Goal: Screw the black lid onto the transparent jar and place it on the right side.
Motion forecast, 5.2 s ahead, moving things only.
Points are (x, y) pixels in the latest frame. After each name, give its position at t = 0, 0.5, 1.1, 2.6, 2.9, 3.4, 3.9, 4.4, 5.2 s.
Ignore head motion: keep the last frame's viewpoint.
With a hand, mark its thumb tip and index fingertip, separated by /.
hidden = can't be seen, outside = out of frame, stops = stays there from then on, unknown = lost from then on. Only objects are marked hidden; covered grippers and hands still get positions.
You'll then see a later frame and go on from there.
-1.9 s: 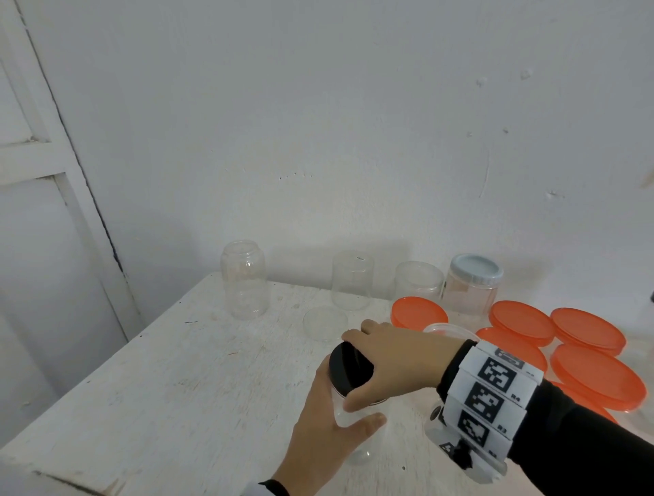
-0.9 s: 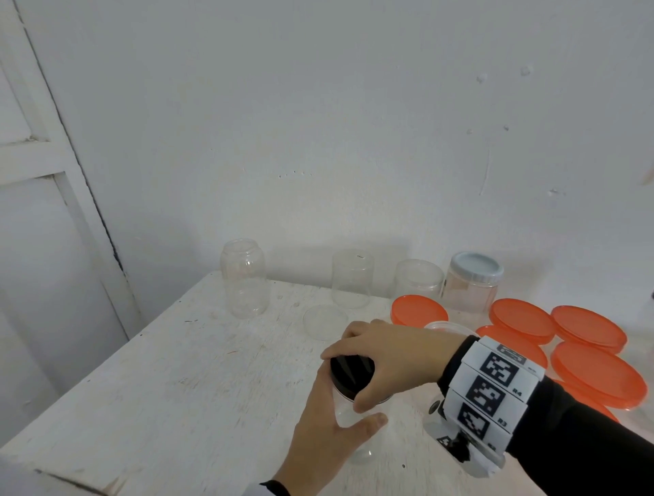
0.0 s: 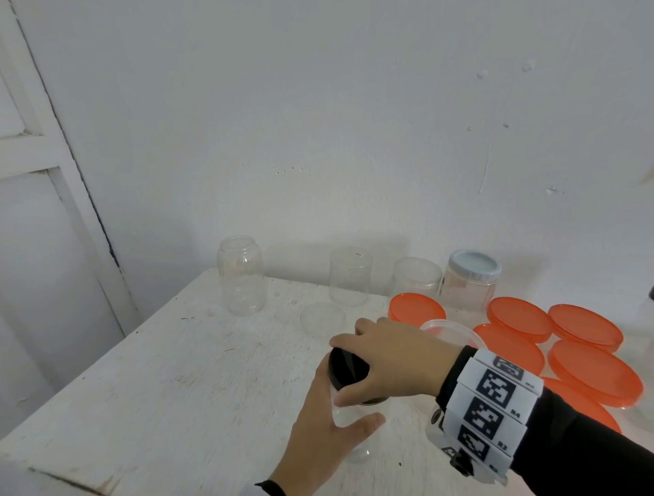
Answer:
left hand: (385, 416)/(349, 347) (385, 419)/(348, 352) (384, 420)/(347, 352) (386, 420)/(355, 352) (389, 423)/(355, 354) (389, 422)/(358, 354) (391, 424)/(357, 357) stops
right hand: (330, 397)/(329, 345) (341, 401)/(329, 343) (341, 400)/(337, 350) (325, 392)/(346, 350) (336, 399)/(335, 344) (330, 397)/(344, 343) (340, 400)/(337, 341) (347, 404)/(334, 344) (345, 407)/(336, 343)

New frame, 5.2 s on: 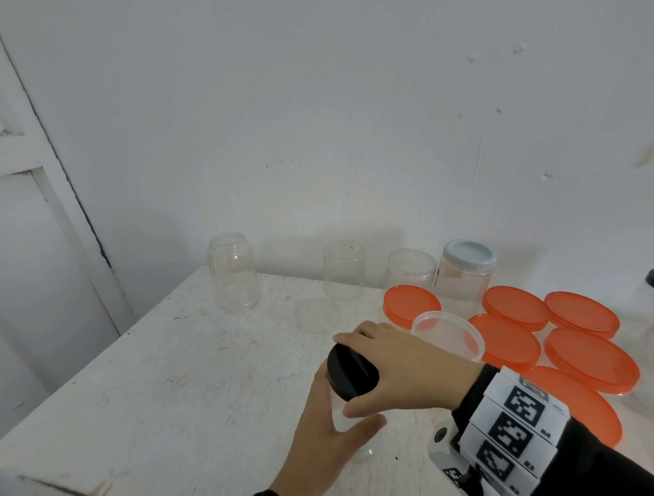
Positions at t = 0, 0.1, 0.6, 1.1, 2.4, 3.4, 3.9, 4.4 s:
left hand: (383, 419)/(349, 357) (386, 419)/(350, 355) (386, 422)/(348, 353) (388, 418)/(353, 353) (388, 423)/(354, 353) (378, 423)/(357, 371) (382, 425)/(353, 364) (382, 426)/(356, 364)
right hand: (337, 405)/(328, 339) (335, 404)/(330, 341) (337, 403)/(333, 345) (327, 396)/(339, 339) (336, 399)/(326, 343) (327, 379)/(328, 338) (329, 384)/(327, 340) (333, 388)/(323, 354)

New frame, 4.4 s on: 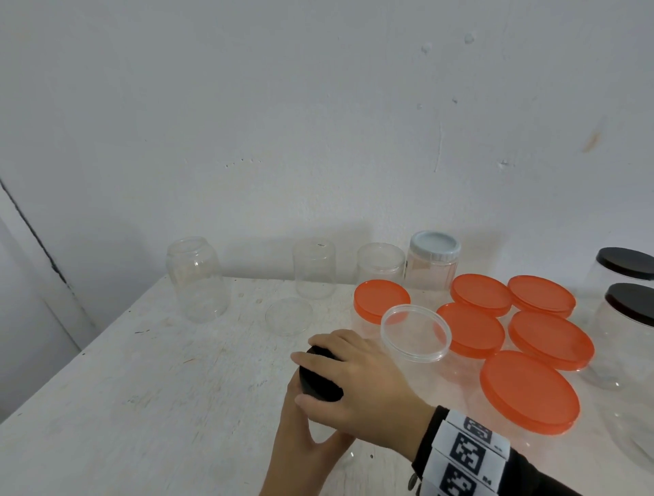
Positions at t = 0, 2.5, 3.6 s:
black lid: (321, 378) (325, 375) (333, 355)
left hand: (354, 427)/(324, 367) (297, 359)/(308, 333) (306, 331)/(286, 300)
right hand: (299, 395)/(289, 360) (296, 397)/(306, 358) (324, 356)/(321, 365)

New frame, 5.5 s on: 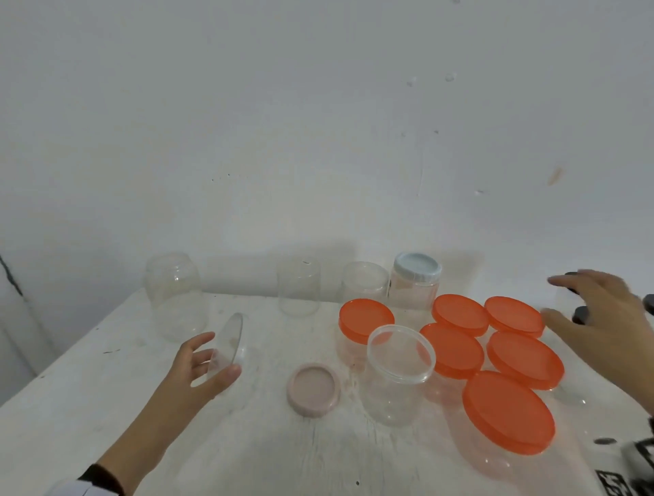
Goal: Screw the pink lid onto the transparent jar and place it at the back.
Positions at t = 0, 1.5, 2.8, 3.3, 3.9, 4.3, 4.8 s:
clear lid: hidden (187, 348) (228, 365) (256, 383) (333, 416) (325, 416) (311, 417)
short transparent jar: (298, 285) (270, 285) (298, 431) (325, 426) (335, 445) (328, 446) (322, 452)

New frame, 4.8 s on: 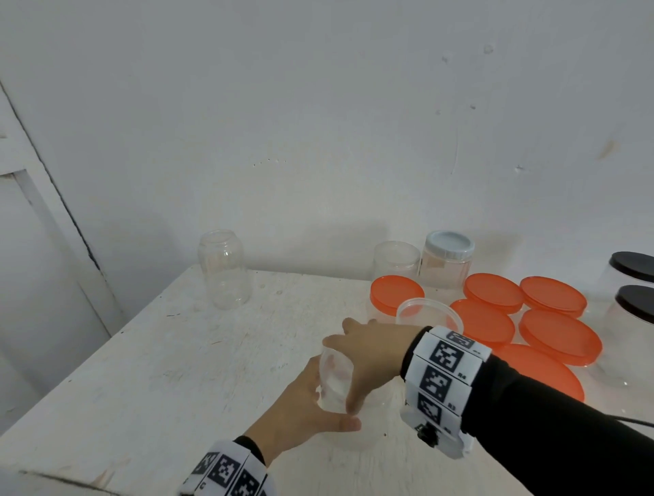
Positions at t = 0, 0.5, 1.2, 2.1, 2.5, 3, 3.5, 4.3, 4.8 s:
clear lid: (344, 370) (350, 378) (347, 379) (352, 378) (369, 382) (367, 363) (327, 290) (331, 283) (334, 279)
short transparent jar: (354, 405) (353, 409) (351, 410) (349, 400) (368, 399) (367, 378) (330, 317) (332, 305) (334, 297)
pink lid: (343, 356) (343, 356) (343, 356) (343, 356) (345, 351) (332, 363) (242, 355) (202, 353) (185, 367)
left hand: (363, 421)/(336, 352) (364, 423)/(341, 354) (363, 423)/(341, 361) (369, 431)/(351, 355) (352, 367)/(343, 339) (339, 378)/(330, 335) (253, 361)/(233, 323) (204, 353)/(186, 331) (183, 370)/(164, 344)
right hand: (350, 414)/(326, 352) (386, 404)/(317, 369) (358, 418)/(316, 351) (335, 406)/(338, 339) (349, 419)/(351, 344) (357, 399)/(353, 317) (309, 311)/(331, 267) (210, 269)/(215, 237) (204, 277)/(207, 241)

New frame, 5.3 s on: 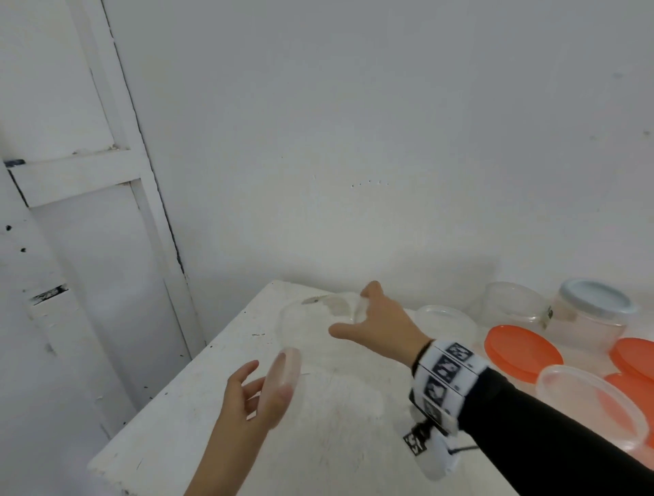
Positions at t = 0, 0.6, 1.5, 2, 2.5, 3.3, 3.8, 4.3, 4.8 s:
pink lid: (279, 387) (331, 344) (481, 408) (563, 445) (573, 457) (513, 433) (520, 436) (521, 434) (537, 438)
tall transparent jar: (322, 325) (405, 415) (480, 475) outside outside (514, 487) (516, 489) (516, 491) (532, 495)
left hand: (286, 375)/(260, 354) (344, 347)/(304, 318) (531, 431)/(448, 346) outside/(520, 370) outside/(511, 360) outside/(490, 400) outside/(493, 400) outside/(494, 404) outside/(514, 410)
right hand: (331, 329)/(360, 299) (453, 495)/(423, 428) outside/(492, 441) outside/(507, 414) outside/(514, 414) (534, 478)/(460, 385) (513, 488)/(469, 385) (529, 492)/(462, 382) (548, 418)/(509, 338)

